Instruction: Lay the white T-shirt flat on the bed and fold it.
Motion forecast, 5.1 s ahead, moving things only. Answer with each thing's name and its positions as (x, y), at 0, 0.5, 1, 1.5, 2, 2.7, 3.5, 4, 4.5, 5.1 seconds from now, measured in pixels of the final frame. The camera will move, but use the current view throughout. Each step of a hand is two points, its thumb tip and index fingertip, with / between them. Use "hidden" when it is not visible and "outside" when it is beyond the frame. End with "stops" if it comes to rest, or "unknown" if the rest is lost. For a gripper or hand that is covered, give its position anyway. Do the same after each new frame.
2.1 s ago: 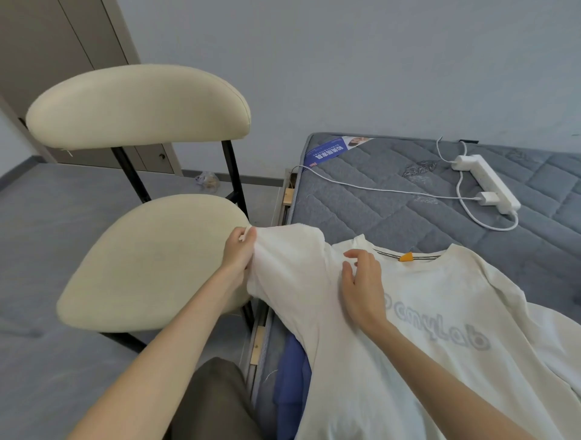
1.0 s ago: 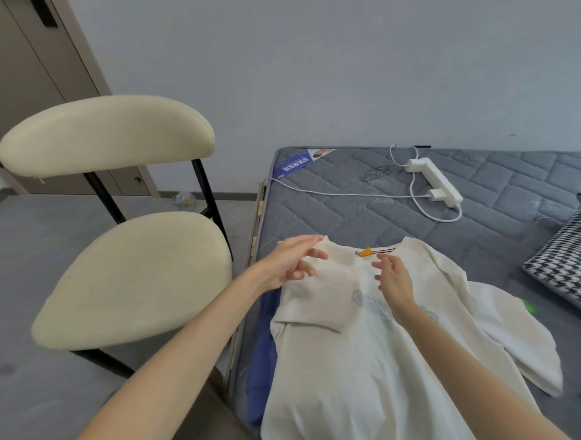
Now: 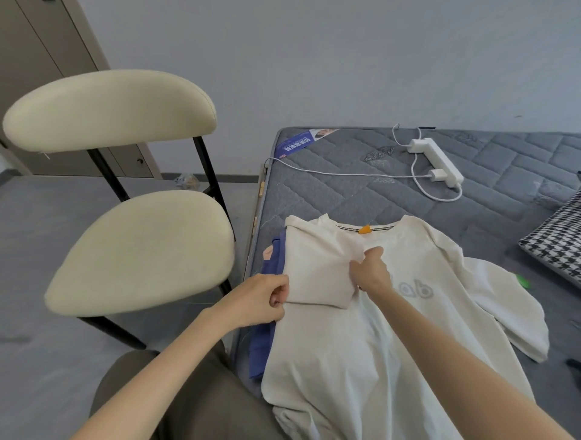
white T-shirt: (392, 331) (384, 330) (381, 323) (377, 321) (385, 330) (381, 336) (385, 334) (375, 330) (374, 320) (373, 317)
left hand: (276, 308)/(277, 302) (280, 301)/(278, 289) (280, 302)/(283, 298) (283, 304)/(278, 292) (318, 290)/(314, 263) (406, 313)/(406, 289) (417, 332)/(404, 295) (435, 328)/(430, 289) (436, 341)/(419, 274) (435, 343)/(419, 277)
right hand: (356, 264)/(366, 259) (306, 214)/(303, 221) (294, 210)/(295, 214) (298, 212)/(294, 208) (330, 249)/(328, 236) (530, 312)/(544, 312) outside (550, 308)/(560, 319) (559, 289)/(561, 295) (572, 296)/(580, 286)

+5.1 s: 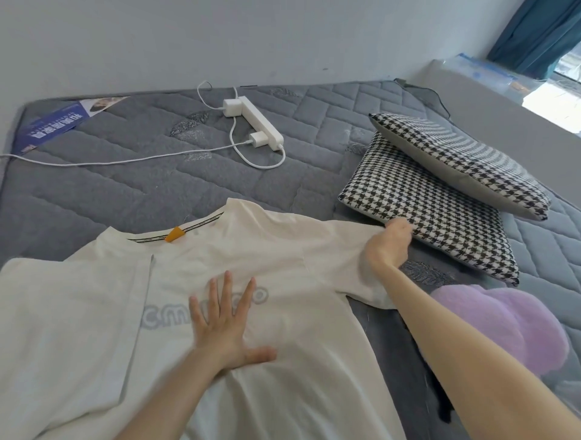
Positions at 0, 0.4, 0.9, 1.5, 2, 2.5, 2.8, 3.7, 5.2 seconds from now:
white T-shirt: (204, 354) (204, 364) (206, 365) (207, 371) (207, 370) (206, 369) (208, 372) (203, 382) (211, 355)
left hand: (279, 354)/(248, 277) (278, 355)/(251, 277) (277, 355)/(251, 277) (281, 373)/(254, 294) (267, 332)/(259, 286) (194, 281)/(203, 248) (203, 288)/(211, 265) (292, 337)/(286, 353) (239, 254)/(239, 259)
right hand: (386, 239)/(390, 227) (292, 221)/(291, 224) (289, 223)/(292, 205) (371, 267)/(390, 253) (370, 248)/(379, 255) (259, 277)/(271, 241) (324, 297)/(315, 285) (355, 328)/(355, 326) (312, 213)/(310, 211)

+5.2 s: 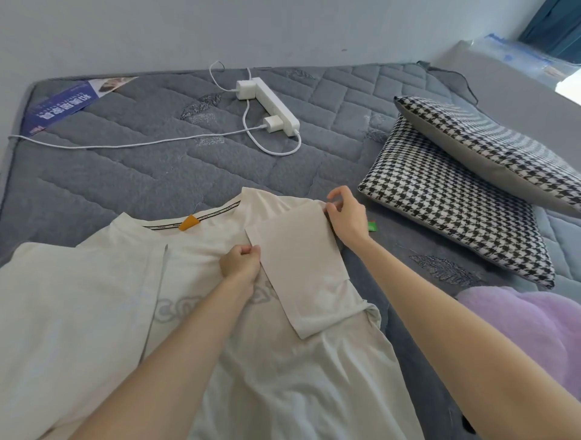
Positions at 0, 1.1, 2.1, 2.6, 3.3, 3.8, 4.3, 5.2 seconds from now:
white T-shirt: (222, 349) (218, 363) (215, 392) (223, 357) (223, 345) (218, 356) (212, 392) outside
left hand: (252, 245)/(251, 250) (269, 261)/(250, 252) (249, 281)/(239, 264) (125, 266)/(102, 223) (142, 264)/(104, 251) (126, 256)/(106, 235) (77, 228)/(37, 210) outside
right hand: (330, 204)/(329, 201) (359, 303)/(363, 297) (332, 290)/(325, 275) (277, 245)/(272, 202) (268, 252)/(273, 203) (273, 229)/(277, 217) (313, 199)/(313, 183) outside/(368, 430)

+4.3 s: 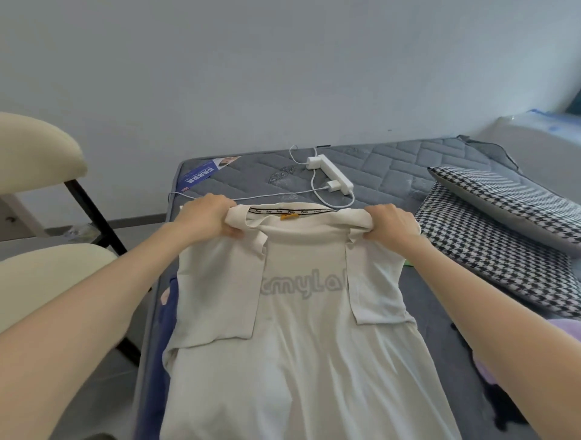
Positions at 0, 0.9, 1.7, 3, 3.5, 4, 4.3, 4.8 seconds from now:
white T-shirt: (300, 340) outside outside (307, 429) (316, 429) (353, 373) (365, 356) (374, 300)
left hand: (246, 233)/(235, 223) outside/(273, 413) (213, 354)/(198, 334) (235, 342)/(206, 322) (240, 332)/(207, 332) (285, 262)/(261, 267) (311, 254)/(284, 251) (300, 201)/(307, 193)
right hand: (364, 230)/(364, 221) (409, 427)/(405, 395) (359, 389)/(340, 387) (354, 339)/(354, 317) (395, 326)/(393, 321) (460, 276)/(453, 270) (465, 273)/(462, 265) (494, 230)/(482, 227)

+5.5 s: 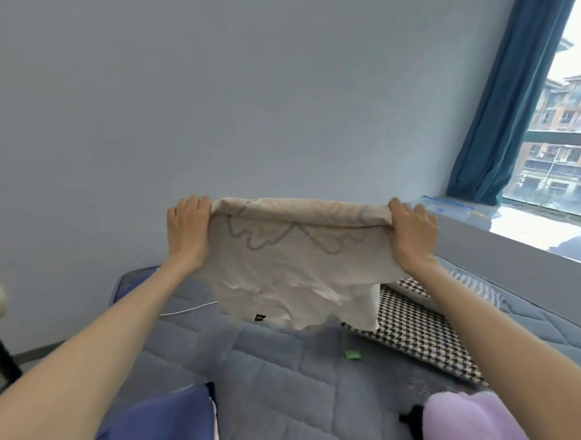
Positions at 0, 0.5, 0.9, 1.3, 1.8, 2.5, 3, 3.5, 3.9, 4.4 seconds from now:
white T-shirt: (300, 259) (320, 295) (332, 362) (320, 333) (314, 365) (315, 373) (325, 378) (322, 384) (320, 406) (321, 405)
left hand: (198, 217)/(205, 210) (209, 207)/(217, 203) (252, 274)/(230, 271) (241, 261)/(247, 261) (247, 361)/(255, 355) (253, 362)/(239, 349) (266, 357)/(252, 372) (246, 371)/(239, 375) (251, 398)/(225, 401) (254, 389)/(248, 399)
right hand: (394, 221)/(394, 213) (439, 228)/(433, 218) (424, 270)/(431, 271) (405, 275)/(400, 272) (387, 386)/(383, 382) (346, 397)/(341, 374) (329, 419)/(315, 399) (337, 397)/(309, 380) outside/(314, 421) (283, 427)/(284, 393)

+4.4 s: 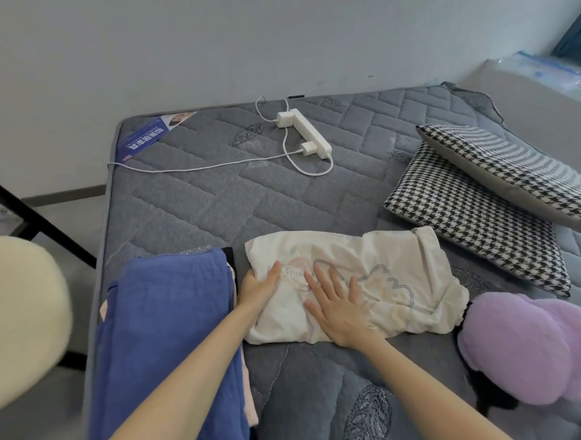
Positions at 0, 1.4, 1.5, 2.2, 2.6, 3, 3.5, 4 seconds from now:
white T-shirt: (352, 286) (320, 274) (325, 232) (318, 75) (324, 264) (335, 330) (328, 320) (323, 307)
left hand: (277, 261)/(270, 269) (297, 201)/(291, 178) (307, 148)/(286, 135) (359, 29)/outside (351, 283)/(348, 271) (372, 391)/(350, 355) (317, 352)/(294, 349) (313, 314)/(310, 283)
right hand: (308, 300)/(311, 269) (281, 160)/(284, 180) (297, 105)/(303, 135) outside/(364, 38) (376, 261)/(371, 279) (388, 335)/(383, 339) (379, 308)/(376, 308) (374, 304)/(381, 277)

